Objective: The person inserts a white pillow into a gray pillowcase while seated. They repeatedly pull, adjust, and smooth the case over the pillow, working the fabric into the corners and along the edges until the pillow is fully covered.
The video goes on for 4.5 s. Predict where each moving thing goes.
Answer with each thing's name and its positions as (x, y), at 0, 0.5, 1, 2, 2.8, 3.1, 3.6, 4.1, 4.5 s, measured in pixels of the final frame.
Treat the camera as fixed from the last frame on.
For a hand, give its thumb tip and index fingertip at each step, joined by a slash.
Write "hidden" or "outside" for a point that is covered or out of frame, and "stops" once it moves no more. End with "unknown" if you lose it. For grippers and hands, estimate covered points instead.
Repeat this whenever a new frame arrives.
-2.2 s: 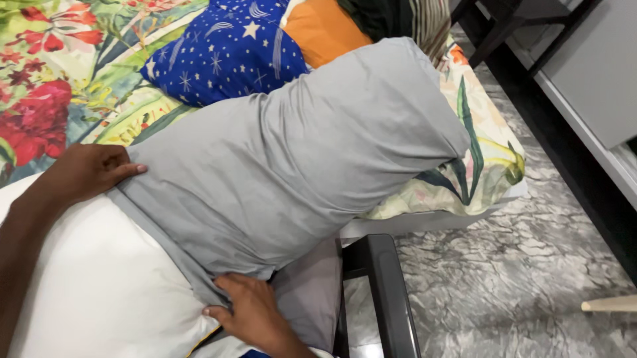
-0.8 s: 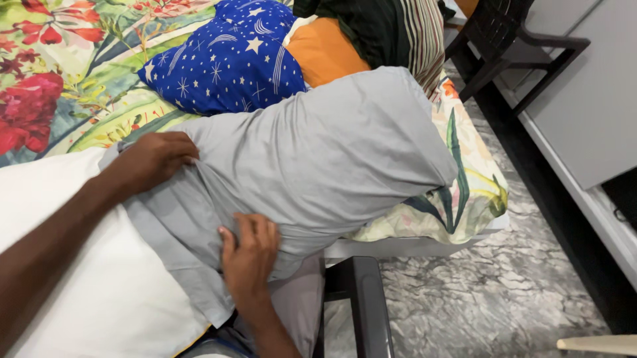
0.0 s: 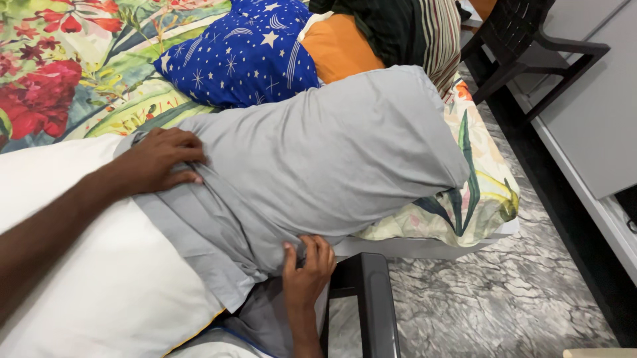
gray pillowcase: (299, 174) (302, 179) (312, 175) (309, 176) (313, 172) (279, 168) (302, 175) (294, 188) (297, 185)
white pillow: (105, 268) (110, 273) (102, 276) (102, 256) (118, 239) (89, 272) (112, 250) (98, 247) (105, 252)
left hand: (200, 183)/(203, 164) (230, 177)/(214, 179) (264, 174)/(270, 146) (228, 148)/(225, 127) (123, 149)/(115, 141) (104, 139)/(113, 133) (171, 149)/(142, 137) (151, 138)/(143, 135) (157, 150)/(146, 149)
right hand: (289, 243)/(302, 239) (273, 253)/(278, 259) (296, 196)/(299, 194) (229, 213)/(250, 197) (146, 145)/(149, 135) (60, 181)/(71, 180) (208, 249)/(224, 245) (190, 299)/(200, 293) (223, 324)/(225, 320)

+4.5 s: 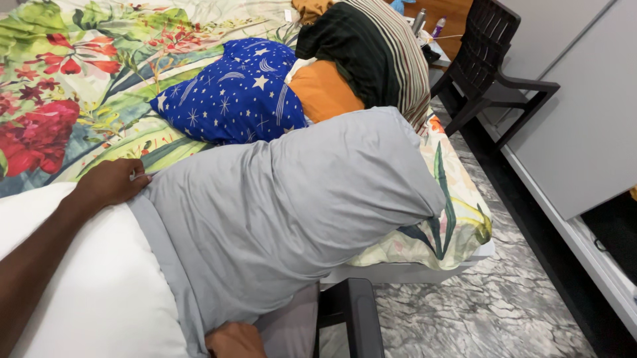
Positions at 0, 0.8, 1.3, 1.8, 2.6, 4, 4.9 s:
gray pillowcase: (284, 209) (289, 203) (352, 97) (236, 88) (215, 93) (191, 102) (199, 118)
white pillow: (95, 283) (99, 296) (233, 320) (252, 249) (238, 245) (227, 265) (246, 284)
left hand: (149, 181)/(137, 180) (181, 198)/(162, 172) (209, 182)/(205, 171) (192, 184)/(190, 175) (204, 167)/(211, 160) (195, 191)/(173, 153) (264, 240)/(262, 238)
right hand: (213, 352)/(215, 349) (331, 226)/(329, 224) (266, 31)/(285, 33) (182, 111)/(190, 83) (314, 208)/(315, 210) (274, 192)/(308, 169) (304, 200)/(301, 187)

